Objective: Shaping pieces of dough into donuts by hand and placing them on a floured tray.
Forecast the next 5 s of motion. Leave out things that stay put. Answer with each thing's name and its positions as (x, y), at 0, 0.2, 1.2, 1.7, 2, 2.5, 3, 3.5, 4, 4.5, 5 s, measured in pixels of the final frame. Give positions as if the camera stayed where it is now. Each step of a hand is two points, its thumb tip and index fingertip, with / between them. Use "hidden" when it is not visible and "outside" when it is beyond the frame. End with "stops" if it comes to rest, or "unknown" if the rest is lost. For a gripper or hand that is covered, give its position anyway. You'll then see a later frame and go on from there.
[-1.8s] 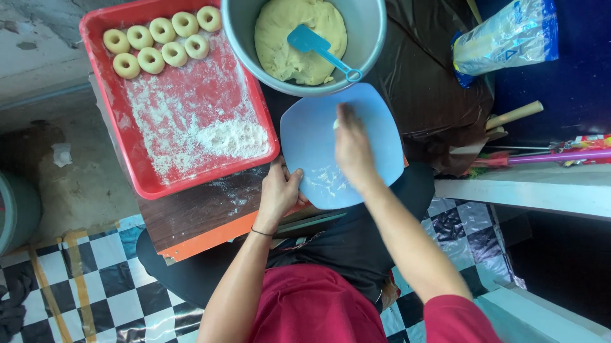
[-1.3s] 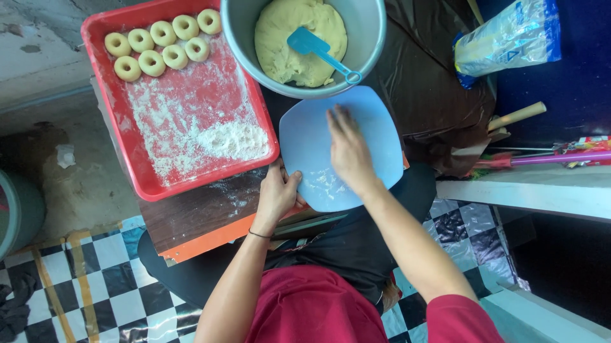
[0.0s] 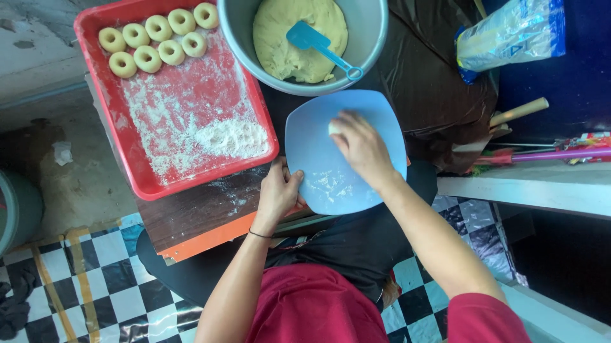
small dough ball: (335, 129) hidden hidden hidden (343, 126) (345, 127) (348, 127) (350, 123) (340, 119) (356, 139) (300, 182)
left hand: (294, 172)/(289, 164) (296, 171)/(288, 164) (294, 173)/(285, 164) (295, 173)/(285, 165) (295, 173)/(285, 164) (295, 172)/(286, 164) (296, 173)/(285, 164) (295, 171)/(286, 162) (296, 171)/(286, 162) (294, 174)/(287, 165) (284, 145)/(308, 137)
right hand: (332, 134)/(330, 118) (309, 137)/(306, 117) (323, 146)/(320, 126) (319, 150)/(314, 131) (338, 126)/(342, 107) (337, 124)/(340, 106) (342, 129)/(346, 110) (345, 128)/(349, 108) (335, 120)/(335, 102) (359, 134)/(354, 118) (332, 185)/(325, 152)

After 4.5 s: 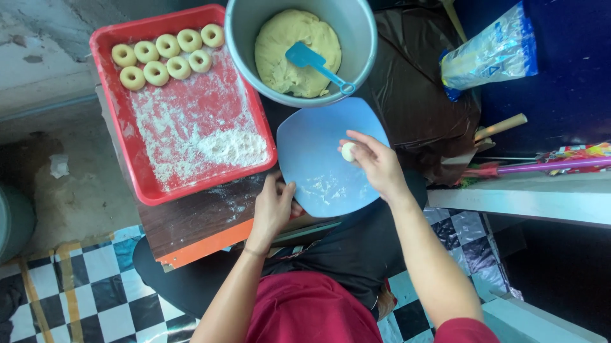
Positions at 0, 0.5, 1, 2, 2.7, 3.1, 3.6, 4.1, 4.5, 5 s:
small dough ball: (348, 152) (296, 191) hidden hidden hidden hidden hidden hidden hidden (319, 213)
left hand: (290, 184)/(283, 177) (281, 156)/(304, 149) (309, 190)/(335, 142) (297, 161)/(309, 141) (303, 156)/(333, 136) (317, 215)/(335, 149) (306, 174)/(315, 150) (310, 166)/(325, 142) (320, 173)/(327, 138) (321, 172)/(332, 142)
right hand: (352, 147)/(347, 132) (326, 192)/(320, 161) (308, 211)/(304, 140) (299, 251)/(297, 160) (302, 246)/(302, 164) (317, 224)/(321, 146) (300, 272)/(306, 178) (320, 226)/(317, 151) (303, 250)/(301, 175) (317, 258)/(314, 161)

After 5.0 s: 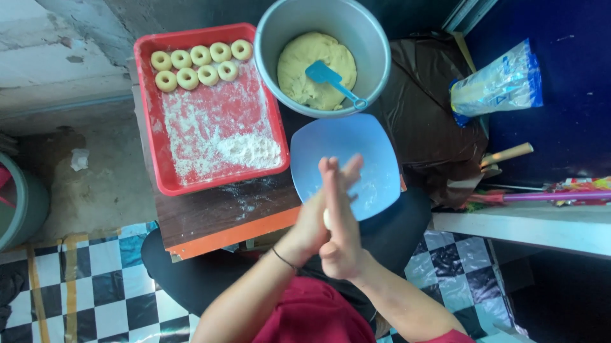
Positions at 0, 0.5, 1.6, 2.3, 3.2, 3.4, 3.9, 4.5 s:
small dough ball: (328, 218) (332, 210) hidden hidden (337, 216) (335, 219) (331, 226) (334, 230)
left hand: (333, 182)/(344, 156) (323, 181)/(335, 148) (334, 210)/(365, 167) (340, 190)/(361, 173) (341, 216)/(357, 164) (318, 184)/(344, 158) (325, 183)/(350, 162) (327, 214)/(352, 163)
right hand: (325, 257)/(328, 169) (326, 229)/(334, 167) (326, 226)/(337, 153) (291, 252)/(301, 174) (335, 231)/(336, 152) (316, 239)/(322, 168) (317, 260)/(326, 175) (322, 253)/(330, 170)

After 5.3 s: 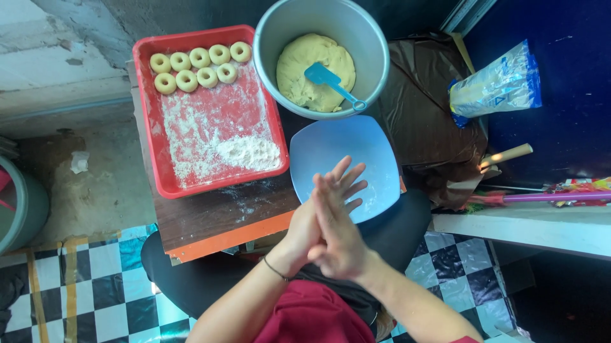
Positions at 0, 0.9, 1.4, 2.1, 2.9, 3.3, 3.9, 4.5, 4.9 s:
small dough ball: hidden (339, 228) (346, 220) (335, 225) hidden hidden hidden hidden (338, 204)
left hand: (325, 183)/(351, 159) (354, 202)/(364, 181) (348, 205)/(364, 171) (321, 229)/(355, 166) (312, 185)/(342, 156) (337, 188)/(361, 177) (312, 181)/(339, 156) (308, 226)/(341, 157) (338, 181)/(371, 186)
right hand: (314, 254)/(313, 189) (328, 255)/(339, 175) (339, 222)/(341, 159) (318, 239)/(329, 160) (301, 255)/(305, 189) (333, 214)/(335, 145) (314, 225)/(318, 161) (311, 238)/(309, 172) (343, 201)/(349, 128)

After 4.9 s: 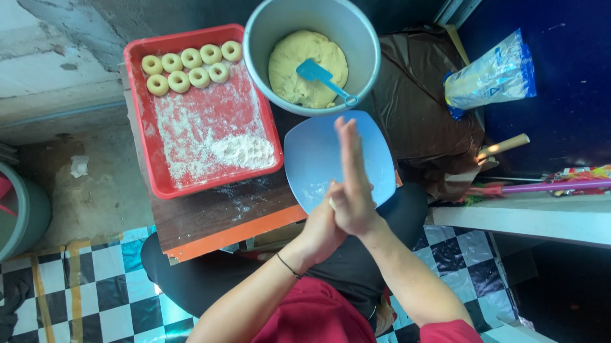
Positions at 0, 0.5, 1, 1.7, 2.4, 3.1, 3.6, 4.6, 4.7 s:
small dough ball: (333, 203) (334, 206) (336, 209) (335, 216) (331, 226) (332, 214) (348, 215) (354, 223) (348, 225)
left hand: (334, 181)/(367, 185) (312, 179)/(332, 155) (325, 175)/(339, 150) (329, 188)/(354, 166) (328, 193)/(360, 170) (330, 176)/(345, 154) (344, 187)/(355, 161) (353, 194)/(367, 172) (351, 190)/(362, 168)
right hand: (336, 199)/(342, 127) (298, 269)/(298, 185) (321, 241)/(323, 168) (330, 220)/(329, 152) (341, 251)/(327, 181) (350, 251)/(336, 170) (372, 228)/(367, 148) (385, 243)/(388, 154) (374, 266)/(375, 174)

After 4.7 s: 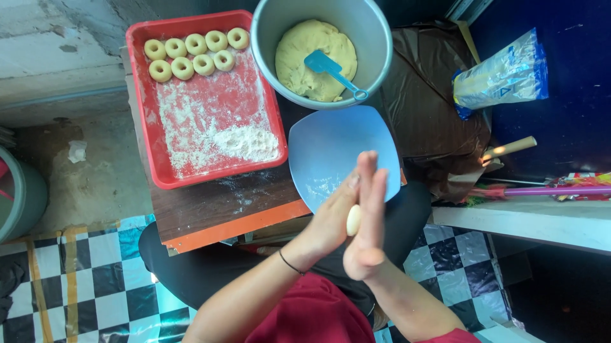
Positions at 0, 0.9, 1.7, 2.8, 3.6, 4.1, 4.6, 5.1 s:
left hand: (356, 184)/(368, 162) (360, 198)/(382, 170) (355, 183)/(381, 162) (323, 160)/(364, 140) (323, 163)/(368, 158) (304, 167)/(338, 143) (335, 184)/(391, 187) (277, 158)/(329, 137)
right hand: (380, 263)/(384, 168) (396, 258)/(409, 157) (385, 257)/(402, 163) (305, 233)/(319, 161) (279, 270)/(275, 203) (298, 236)/(298, 175) (276, 282)/(269, 210) (295, 243)/(298, 179)

